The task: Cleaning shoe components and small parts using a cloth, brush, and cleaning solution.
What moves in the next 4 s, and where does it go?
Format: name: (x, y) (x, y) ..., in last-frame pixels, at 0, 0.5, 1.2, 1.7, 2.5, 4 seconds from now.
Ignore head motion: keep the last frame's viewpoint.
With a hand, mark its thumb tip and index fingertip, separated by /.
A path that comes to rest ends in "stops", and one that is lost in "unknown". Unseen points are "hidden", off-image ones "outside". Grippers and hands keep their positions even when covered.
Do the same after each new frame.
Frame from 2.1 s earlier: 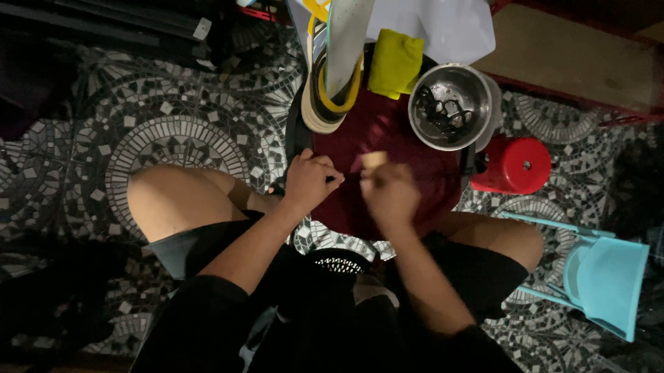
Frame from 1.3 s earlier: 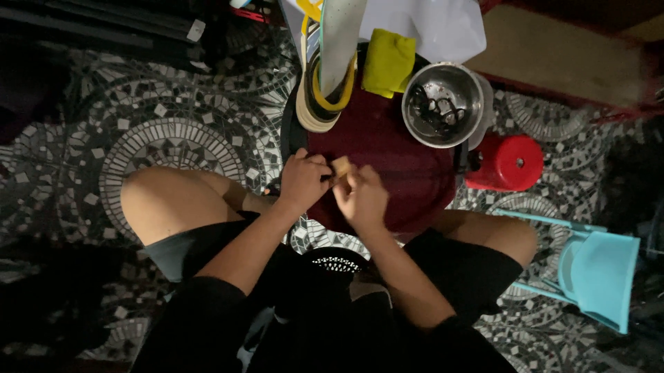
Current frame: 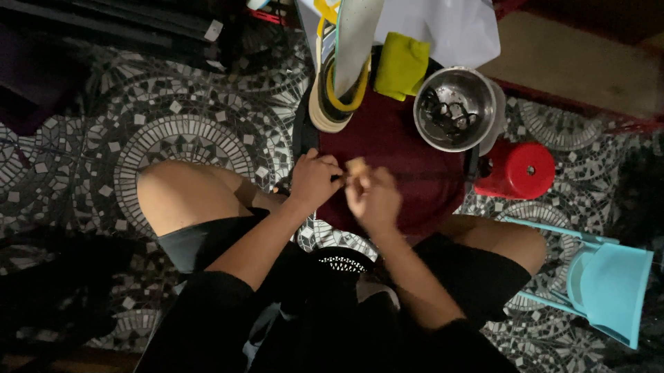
small wooden scrub brush: (357, 169) (416, 165) (401, 162) (434, 170) (507, 173) (497, 169)
black shoelace: (403, 177) (376, 178) (372, 175) (375, 176) (389, 179) (384, 176)
left hand: (341, 176)/(340, 176) (343, 176)/(341, 178) (344, 175)/(340, 177) (343, 173)/(341, 176) (346, 185)/(344, 173) (353, 184)/(353, 178)
right hand: (352, 185)/(364, 187) (408, 175)/(415, 180) (393, 171)/(403, 176) (429, 177)/(436, 180) (487, 180)/(486, 169) (510, 169)/(505, 170)

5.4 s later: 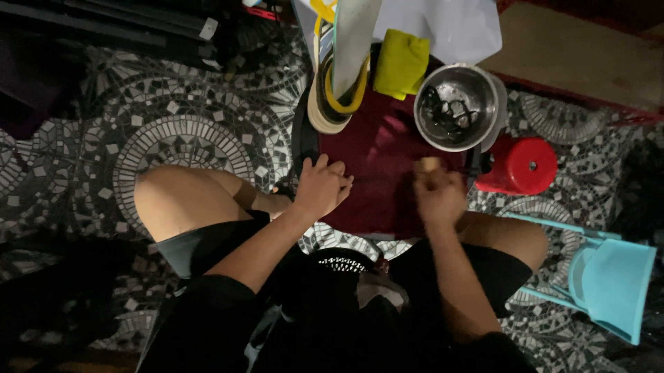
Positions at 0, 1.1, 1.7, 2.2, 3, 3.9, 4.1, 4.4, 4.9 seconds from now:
small wooden scrub brush: (428, 168) (358, 164) (369, 165) (418, 167) (509, 171) (516, 168) (519, 166) (513, 165) (512, 165)
black shoelace: (382, 180) (406, 178) (352, 179) (371, 181) (389, 178) stops
left hand: (351, 180)/(339, 191) (345, 186)/(338, 188) (342, 183)/(339, 179) (340, 183)/(332, 184) (344, 192)/(341, 177) (332, 163)/(322, 168) (336, 169)/(315, 176) (327, 170)/(315, 179) (320, 184)/(316, 183)
right hand: (424, 180)/(432, 178) (356, 180)/(364, 178) (362, 184)/(373, 176) (413, 180)/(424, 183) (491, 180)/(490, 163) (496, 173)/(501, 172) (501, 171)/(510, 174) (497, 169)/(506, 166) (496, 170)/(505, 169)

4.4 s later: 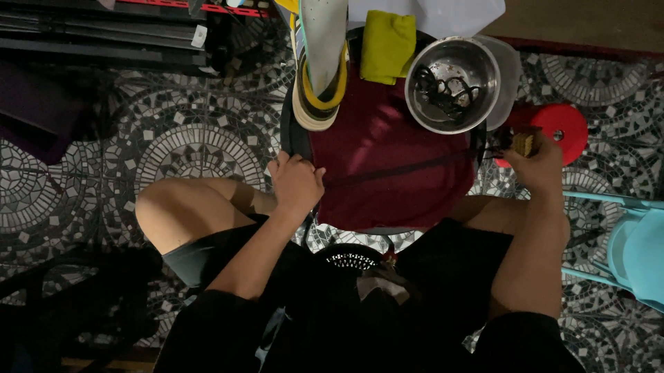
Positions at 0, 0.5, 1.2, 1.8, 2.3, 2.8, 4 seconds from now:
small wooden scrub brush: (524, 143) (524, 143) (532, 144) (366, 171) (353, 172) (434, 163) (381, 165)
black shoelace: (390, 171) (391, 170) (392, 171) (406, 167) (406, 169) (382, 178) (363, 175)
left hand: (322, 169)/(312, 180) (319, 183)/(315, 183) (317, 168)/(321, 160) (349, 187)/(350, 187) (342, 186)/(343, 186) stops
right hand: (507, 150)/(517, 145) (506, 150)/(517, 148) (509, 148)/(524, 141) (360, 184)/(372, 171) (349, 184)/(363, 169) (428, 170)/(439, 168) (377, 178)/(391, 168)

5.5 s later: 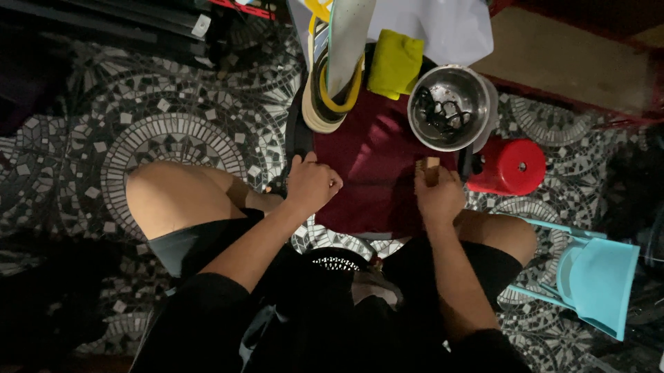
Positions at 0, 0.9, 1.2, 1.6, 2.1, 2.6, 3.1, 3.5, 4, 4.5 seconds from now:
small wooden scrub brush: (428, 169) (370, 169) (388, 171) (473, 179) (491, 180) (480, 179) (495, 176) (498, 171) (520, 169) (346, 176)
black shoelace: (378, 185) (352, 183) (365, 181) (382, 184) (385, 182) (385, 184) (387, 183) (386, 181) (385, 180) (396, 178)
right hand: (423, 174)/(433, 174) (361, 188)/(373, 178) (384, 182)/(393, 179) (490, 175)/(484, 172) (469, 190)/(478, 178) (465, 195)/(474, 179) (471, 185)/(477, 178) (477, 175)/(490, 171) (515, 160)/(500, 184) (341, 190)/(357, 176)

